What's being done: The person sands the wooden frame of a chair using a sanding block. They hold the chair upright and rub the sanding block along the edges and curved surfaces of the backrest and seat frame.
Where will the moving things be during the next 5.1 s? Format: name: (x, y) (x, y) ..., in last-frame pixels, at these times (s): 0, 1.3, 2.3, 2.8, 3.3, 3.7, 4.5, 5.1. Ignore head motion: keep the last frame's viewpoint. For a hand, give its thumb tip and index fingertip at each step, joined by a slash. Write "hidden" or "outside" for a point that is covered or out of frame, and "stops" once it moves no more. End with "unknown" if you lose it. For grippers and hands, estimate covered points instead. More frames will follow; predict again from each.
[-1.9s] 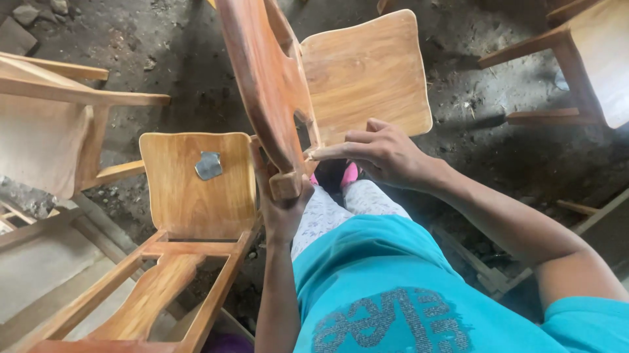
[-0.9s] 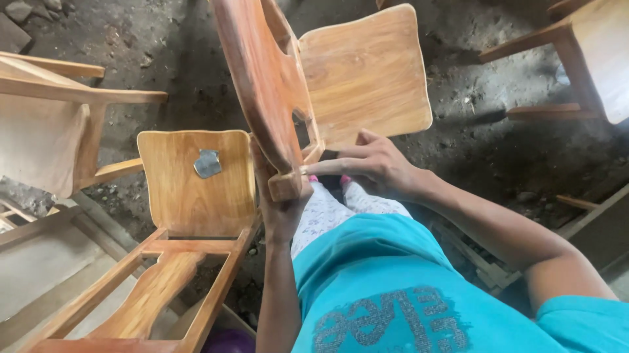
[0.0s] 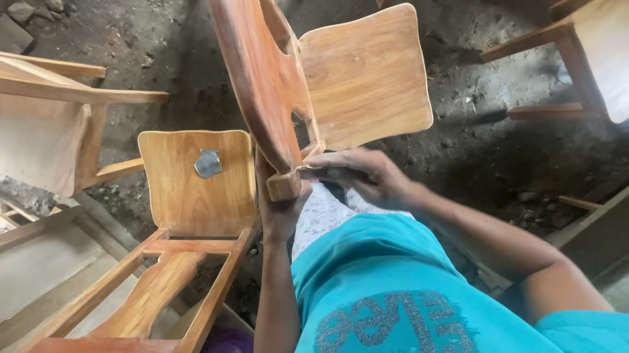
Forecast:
wooden chair with reddish backrest: (298, 86) (304, 108) (307, 107) (309, 107) (310, 105) (294, 101) (311, 89) (308, 93)
folded piece of sandpaper: (308, 170) (284, 176) (297, 191) (293, 190) (267, 192) (272, 200) (293, 190) (326, 181)
left hand: (311, 178)/(279, 146) (285, 193)/(277, 171) (292, 192)/(276, 173) (291, 194)/(275, 173) (274, 186)/(255, 166) (286, 196)/(253, 159) (318, 177)/(285, 164) (311, 174)/(287, 166)
right hand: (326, 173)/(302, 159) (290, 198)/(286, 178) (297, 220)/(294, 196) (300, 228)/(292, 200) (280, 229)/(268, 218) (302, 226)/(270, 209) (325, 195)/(299, 195) (359, 192)/(335, 190)

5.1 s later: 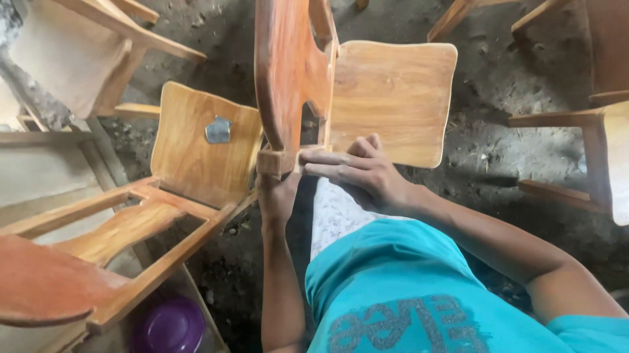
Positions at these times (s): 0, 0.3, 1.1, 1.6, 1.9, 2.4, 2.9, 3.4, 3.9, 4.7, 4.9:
wooden chair with reddish backrest: (319, 83) (319, 78) (320, 72) (317, 74) (315, 76) (321, 75) (329, 70) (333, 71) stops
folded piece of sandpaper: (302, 160) (271, 115) (266, 139) (284, 139) (300, 142) (287, 133) (293, 139) (282, 131) (287, 134) (300, 138) (278, 131)
left hand: (299, 159)/(278, 144) (289, 164)/(260, 140) (250, 147)/(264, 134) (242, 147)/(266, 151) (242, 146)/(264, 152) (246, 144)/(267, 154) (248, 140)/(271, 147) (250, 139)/(276, 148) (249, 138)/(274, 146) (247, 139)/(269, 143) (250, 138)/(269, 141)
right hand: (328, 180)/(307, 171) (298, 143)/(278, 127) (272, 146)/(292, 149) (284, 148)/(299, 156) (298, 146)/(301, 158) (276, 140)/(280, 145) (287, 146)/(293, 155) (273, 145)/(271, 145) (278, 143)/(288, 145) (297, 147)/(296, 149) (270, 138)/(286, 146)

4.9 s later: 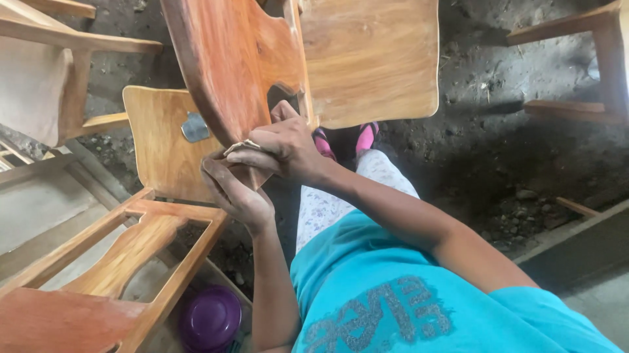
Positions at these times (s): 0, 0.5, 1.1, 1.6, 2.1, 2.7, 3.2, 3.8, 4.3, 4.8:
wooden chair with reddish backrest: (290, 57) (287, 55) (281, 55) (275, 57) (275, 61) (273, 60) (277, 62) (295, 61) (313, 62) (324, 57)
folded piece of sandpaper: (242, 147) (267, 147) (247, 147) (247, 149) (239, 139) (217, 97) (226, 122) (268, 146) (342, 128) (319, 138)
left hand: (214, 160)/(237, 157) (206, 164)/(237, 168) (209, 162)/(240, 167) (206, 161)/(236, 163) (206, 163)/(240, 167) (206, 167)/(236, 174) (208, 165)/(242, 171) (222, 161)/(224, 155) (257, 150)/(210, 131) (256, 152)/(206, 110)
right hand: (234, 159)/(257, 159) (258, 160)/(278, 159) (236, 157)/(265, 155) (233, 160)/(254, 162) (230, 149)/(238, 152) (198, 111)/(204, 116) (206, 134)/(236, 147) (262, 148)/(277, 157) (328, 130)/(340, 144) (317, 144)/(324, 147)

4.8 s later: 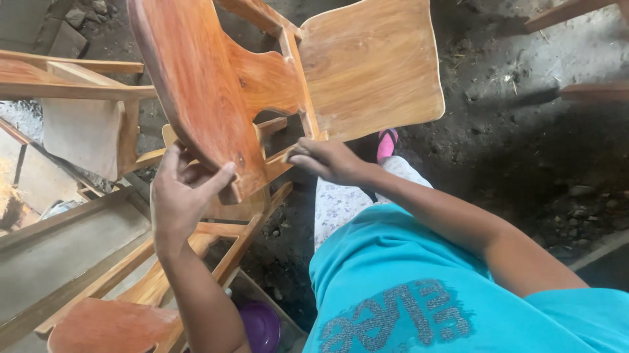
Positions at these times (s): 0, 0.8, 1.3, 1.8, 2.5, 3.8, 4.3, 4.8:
wooden chair with reddish backrest: (285, 83) (270, 82) (269, 83) (272, 82) (242, 90) (217, 120) stops
folded piece of sandpaper: (293, 153) (227, 174) (224, 172) (283, 138) (254, 145) (208, 173) (137, 193) (195, 166)
left hand: (232, 170)/(193, 139) (203, 135)/(185, 122) (203, 137)/(182, 122) (236, 169)/(222, 162) (224, 162)/(186, 125) (240, 205)/(200, 167) (142, 214)/(131, 195) (212, 183)/(200, 177)
right hand: (291, 158)/(300, 160) (235, 176)/(245, 174) (228, 174)/(242, 172) (289, 150)/(295, 139) (263, 154)/(248, 139) (222, 170)/(212, 174) (163, 219)/(149, 201) (211, 216)/(192, 176)

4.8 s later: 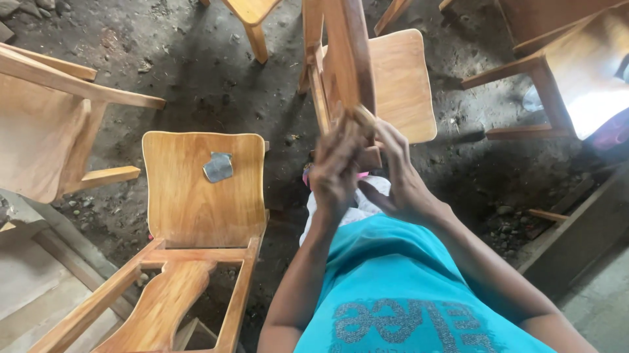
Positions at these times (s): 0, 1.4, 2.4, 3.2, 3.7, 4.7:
wooden chair with reddish backrest: (359, 78) (362, 71) (366, 60) (363, 64) (362, 66) (403, 22)
folded piece of sandpaper: (360, 119) (364, 94) (357, 75) (335, 19) outside (338, 40)
left hand: (363, 143)/(363, 131) (368, 118)/(362, 104) (358, 87)/(344, 116) (338, 35)/(336, 64) outside/(335, 10) (332, 42)/(330, 21)
right hand: (356, 180)/(376, 122) (345, 171)/(386, 129) (349, 169)/(366, 143) (345, 152)/(365, 156) (345, 162)/(376, 132) (362, 89)/(370, 50)

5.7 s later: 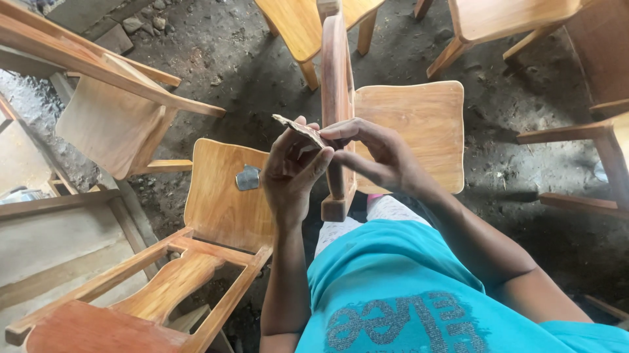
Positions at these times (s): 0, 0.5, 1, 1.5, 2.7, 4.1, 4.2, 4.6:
wooden chair with reddish backrest: (359, 110) (359, 110) (359, 110) (346, 114) (363, 138) (383, 182) (377, 177) (390, 179)
folded piece of sandpaper: (300, 131) (327, 138) (326, 133) (323, 132) (332, 132) (339, 148) (339, 149) (340, 185)
left hand: (329, 155)/(298, 122) (346, 167)/(323, 137) (320, 164)/(311, 145) (367, 221)/(318, 181) (356, 205)/(331, 191) (325, 211)/(336, 199) (323, 206)/(330, 196) (323, 210)/(335, 193)
right hand: (332, 158)/(323, 136) (334, 134)/(332, 143) (337, 138)/(332, 137) (357, 168)/(323, 181) (356, 186)/(339, 178) (390, 134)/(387, 147) (363, 163)/(376, 142) (339, 212)/(339, 190)

